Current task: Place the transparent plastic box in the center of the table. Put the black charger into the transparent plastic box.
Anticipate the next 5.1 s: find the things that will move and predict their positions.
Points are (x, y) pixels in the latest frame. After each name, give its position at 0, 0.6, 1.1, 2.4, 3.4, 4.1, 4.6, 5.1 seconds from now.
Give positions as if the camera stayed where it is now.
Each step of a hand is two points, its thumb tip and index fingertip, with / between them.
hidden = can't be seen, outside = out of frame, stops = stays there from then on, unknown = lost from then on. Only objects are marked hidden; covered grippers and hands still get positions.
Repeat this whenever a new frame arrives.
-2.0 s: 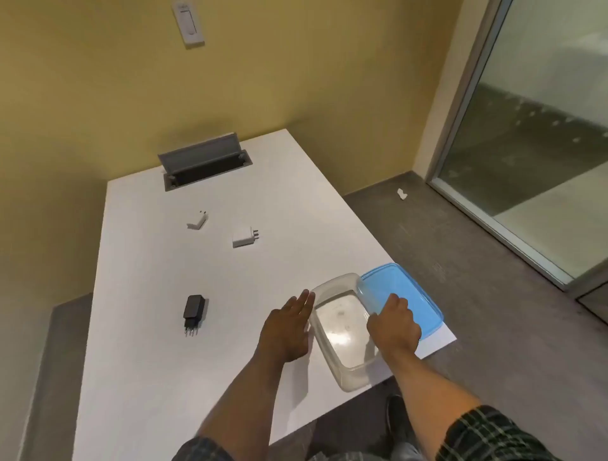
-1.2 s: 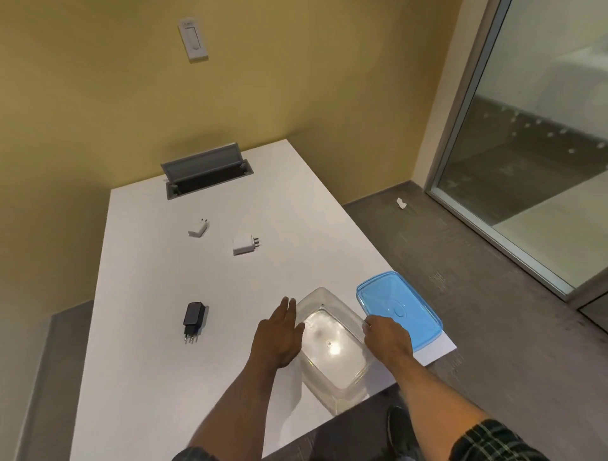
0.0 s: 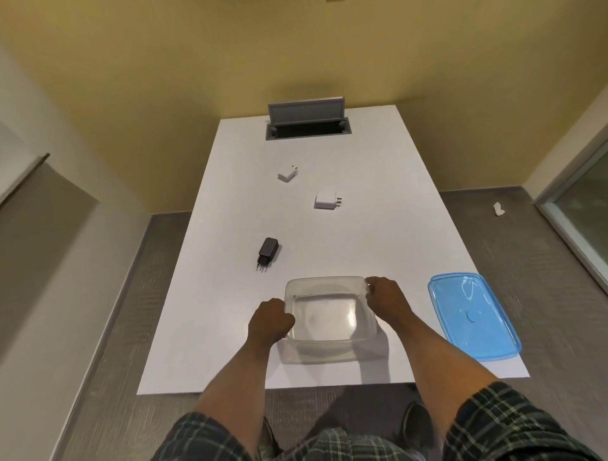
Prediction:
black charger: (268, 252) (268, 252) (268, 252) (268, 252) (263, 257) (274, 255) (294, 241) (307, 259)
left hand: (284, 321)/(283, 322) (284, 325)/(281, 325) (292, 310)/(281, 314) (266, 270)/(248, 247) (276, 286)/(249, 263) (264, 287)/(250, 267) (267, 296)/(254, 275) (278, 325)/(263, 298)
right hand: (379, 299)/(367, 297) (377, 301)/(365, 297) (361, 296)/(365, 280) (290, 260)/(287, 238) (271, 254)/(260, 241) (288, 258)/(284, 248) (300, 253)/(304, 241) (309, 275)/(313, 257)

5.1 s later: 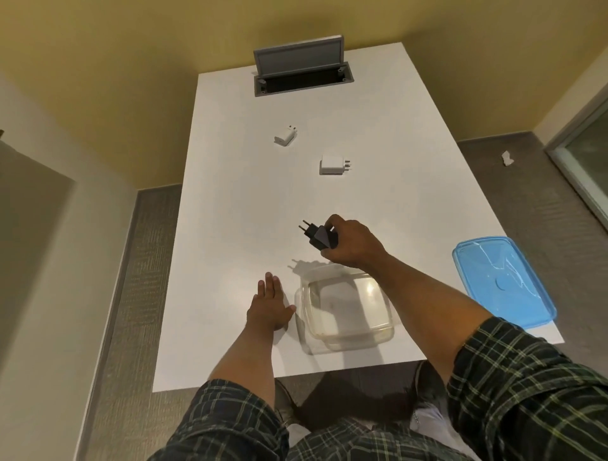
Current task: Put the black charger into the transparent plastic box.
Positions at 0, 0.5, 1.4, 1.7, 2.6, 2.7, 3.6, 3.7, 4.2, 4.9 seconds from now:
black charger: (322, 237) (330, 275) (328, 287) (325, 292) (318, 301) (317, 301) (312, 303) stops
left hand: (294, 308)/(274, 280) (297, 321)/(275, 286) (298, 322)/(275, 286) (297, 322)/(274, 285) (291, 319)/(274, 286) (288, 317)/(274, 286) (305, 324)/(273, 284) (306, 325)/(274, 284) (288, 324)/(275, 283) (279, 259)/(277, 256)
right hand: (327, 255)/(328, 233) (335, 289)/(325, 270) (330, 305)/(332, 278) (331, 308)/(332, 285) (316, 296)/(326, 283) (322, 291)/(328, 286) (325, 297)/(335, 296) (325, 298)/(334, 296) (331, 293)/(337, 296) (325, 229)/(327, 232)

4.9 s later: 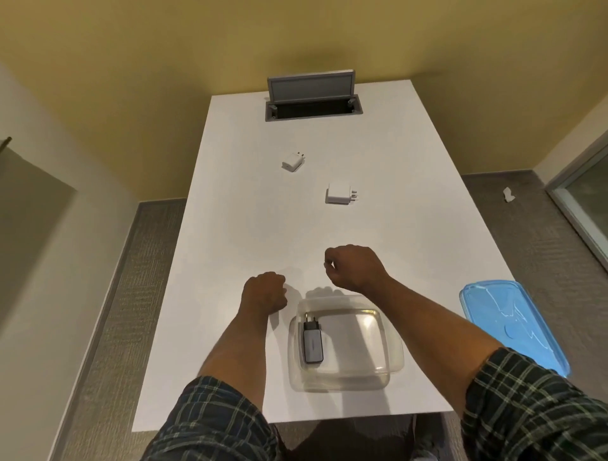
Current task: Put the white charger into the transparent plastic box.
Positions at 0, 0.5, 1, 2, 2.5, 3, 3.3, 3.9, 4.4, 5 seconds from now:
large white charger: (339, 194) (339, 194) (333, 191) (330, 209) (337, 218) (337, 268) (343, 316) (343, 339) (337, 335) (335, 339)
left hand: (281, 290)/(278, 286) (295, 252)/(288, 235) (301, 248)/(290, 231) (297, 245)/(290, 228) (294, 259)/(287, 241) (282, 300)/(276, 276) (282, 319)/(275, 290) (285, 326)/(274, 291) stops
right hand: (331, 263)/(332, 266) (339, 231)/(341, 212) (339, 207)/(339, 185) (332, 218)/(342, 202) (327, 229)/(341, 213) (333, 269)/(333, 258) (341, 329)/(336, 307) (347, 349)/(337, 323) (342, 348)/(326, 313) (341, 361)/(335, 327)

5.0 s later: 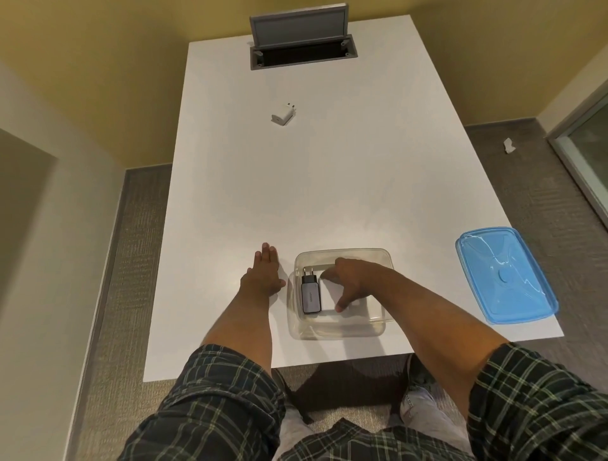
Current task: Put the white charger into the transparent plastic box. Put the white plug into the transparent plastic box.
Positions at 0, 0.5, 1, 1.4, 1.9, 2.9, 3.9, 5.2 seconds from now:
small white plug: (283, 114) (283, 114) (283, 114) (283, 114) (283, 114) (286, 112) (311, 152) (332, 238)
left hand: (283, 283)/(270, 248) (283, 282)/(271, 247) (285, 254)/(273, 229) (284, 222)/(270, 204) (279, 194)/(268, 179) (279, 184)/(267, 168) (277, 203)/(267, 186) (270, 276)/(267, 248)
right hand: (339, 311)/(332, 281) (327, 290)/(330, 276) (316, 224)/(314, 212) (318, 195)/(316, 161) (295, 153)/(293, 120) (287, 157)/(290, 125) (316, 155)/(317, 151) (331, 246)/(330, 235)

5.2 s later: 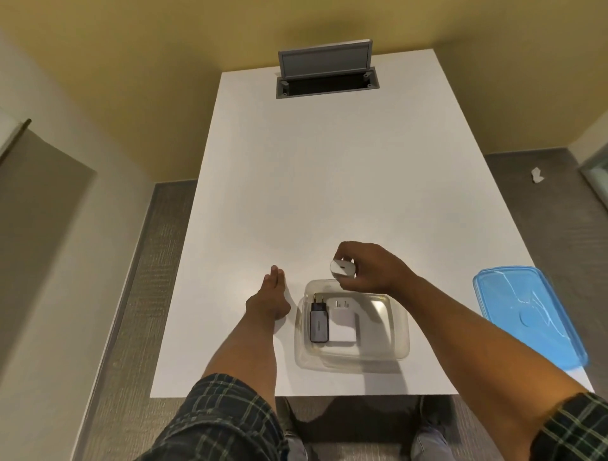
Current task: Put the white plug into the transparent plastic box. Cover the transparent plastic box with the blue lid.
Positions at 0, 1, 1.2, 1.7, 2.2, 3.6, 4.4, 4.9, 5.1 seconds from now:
small white plug: (343, 268) (366, 312) (366, 311) (366, 319) (366, 323) stops
left hand: (280, 301)/(279, 272) (302, 307)/(277, 281) (305, 311)/(277, 285) (296, 321)/(276, 286) (296, 322)/(276, 287) (283, 306)/(275, 289) (422, 264)/(414, 262) (472, 325)/(485, 303) (467, 327)/(494, 304)
right hand: (341, 277)/(340, 267) (375, 310)/(368, 307) (380, 310)/(372, 307) (385, 322)/(374, 317) (372, 330)/(365, 309) (361, 337)/(362, 313) (472, 301)/(486, 294) (495, 331)/(517, 327) (501, 333)/(512, 333)

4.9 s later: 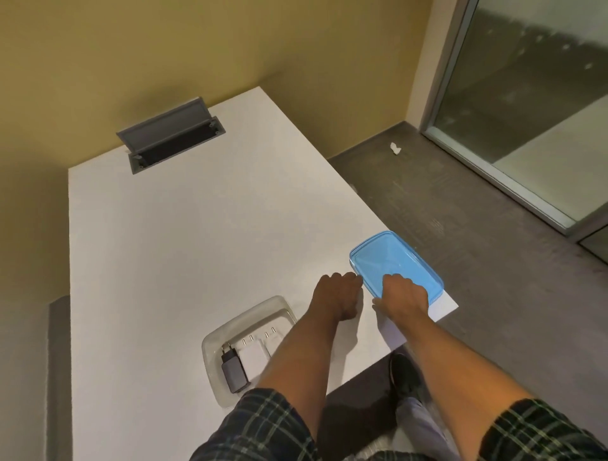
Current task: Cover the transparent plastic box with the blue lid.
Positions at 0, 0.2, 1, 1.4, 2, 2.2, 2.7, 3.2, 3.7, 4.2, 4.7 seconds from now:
blue plastic lid: (396, 271) (396, 270) (367, 259) (316, 249) (258, 260) (247, 279) (254, 333) (257, 337) (260, 339) stops
left hand: (352, 303)/(356, 279) (351, 306)/(364, 276) (336, 271)/(345, 259) (282, 245)/(281, 244) (216, 253)/(206, 246) (203, 266)/(184, 264) (203, 336)/(197, 337) (207, 343)/(205, 345) (213, 349)/(206, 340) (226, 399)/(199, 331) (229, 401)/(199, 331)
right hand: (373, 298)/(387, 286) (378, 297)/(387, 292) (367, 284)/(371, 281) (328, 258)/(345, 261) (284, 247)/(288, 231) (273, 259)/(276, 241) (270, 301)/(276, 286) (271, 303)/(278, 287) (277, 309)/(285, 294) (278, 308)/(280, 288) (279, 323)/(278, 292)

